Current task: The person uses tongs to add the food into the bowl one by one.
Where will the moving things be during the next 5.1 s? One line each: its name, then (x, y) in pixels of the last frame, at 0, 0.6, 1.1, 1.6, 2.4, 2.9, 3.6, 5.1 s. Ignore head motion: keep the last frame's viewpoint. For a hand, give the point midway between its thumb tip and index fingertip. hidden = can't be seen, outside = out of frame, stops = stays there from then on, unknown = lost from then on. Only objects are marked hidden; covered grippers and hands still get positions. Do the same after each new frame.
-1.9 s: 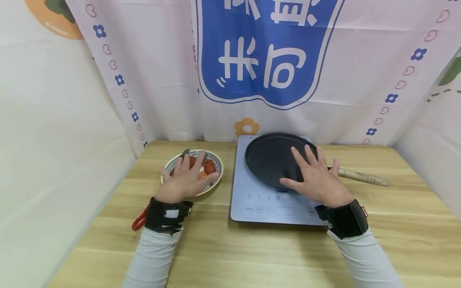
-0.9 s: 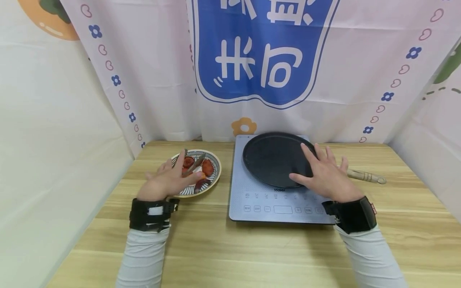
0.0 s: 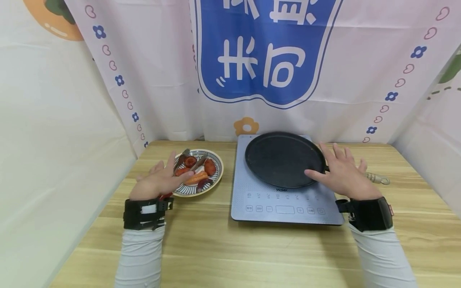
metal tongs with red handle: (170, 187) (170, 187) (170, 187) (170, 187) (174, 181) stops
right hand: (306, 156) (315, 155) (320, 157) (324, 161) (326, 167) (329, 176) stops

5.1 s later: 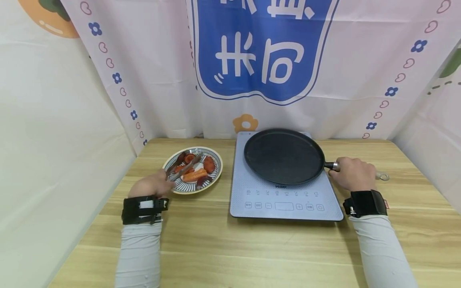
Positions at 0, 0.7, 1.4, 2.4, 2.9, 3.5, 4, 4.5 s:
left hand: (164, 184) (162, 181) (160, 179) (169, 178) (175, 177) stops

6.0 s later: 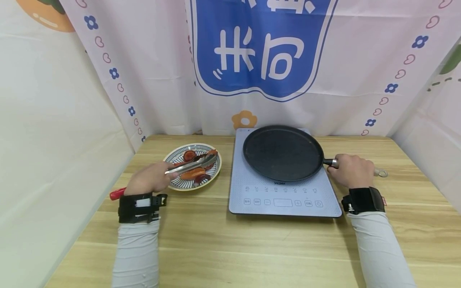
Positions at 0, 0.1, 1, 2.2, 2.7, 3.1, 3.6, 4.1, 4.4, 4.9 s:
red-orange chicken wing: (212, 157) (212, 157) (212, 156) (212, 153) (212, 151) (213, 149) stops

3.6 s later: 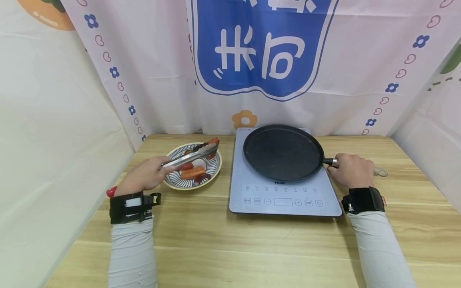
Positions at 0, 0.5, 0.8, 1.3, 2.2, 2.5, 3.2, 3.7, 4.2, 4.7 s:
metal tongs with red handle: (168, 165) (168, 164) (168, 164) (169, 164) (170, 163) (171, 163) (173, 162) (173, 161) (175, 158) (177, 156)
red-orange chicken wing: (212, 146) (213, 146) (213, 146) (214, 145) (216, 144) (217, 144) (219, 142) (219, 141) (221, 136) (224, 135)
left hand: (169, 169) (170, 168) (170, 168) (171, 168) (173, 167) (173, 166) (175, 164) (175, 164) (176, 162) (178, 162)

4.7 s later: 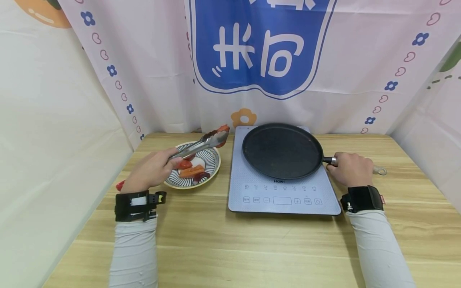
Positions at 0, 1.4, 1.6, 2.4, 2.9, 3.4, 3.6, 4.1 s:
metal tongs with red handle: (176, 155) (193, 157) (196, 157) (205, 158) (213, 161) (217, 162) stops
red-orange chicken wing: (223, 134) (240, 139) (243, 139) (251, 141) (258, 146) (261, 149) stops
left hand: (177, 161) (191, 162) (195, 161) (203, 162) (210, 167) (213, 168) stops

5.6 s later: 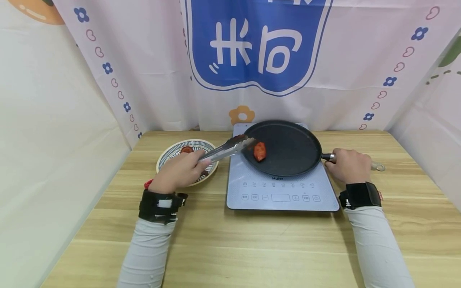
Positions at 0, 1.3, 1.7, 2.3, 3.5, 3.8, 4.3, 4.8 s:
metal tongs with red handle: (203, 158) (196, 158) (191, 157) (184, 156) (174, 157) (172, 157) (168, 158) (164, 159)
left hand: (202, 162) (195, 161) (191, 161) (186, 160) (178, 159) (176, 157) (173, 157) (168, 157)

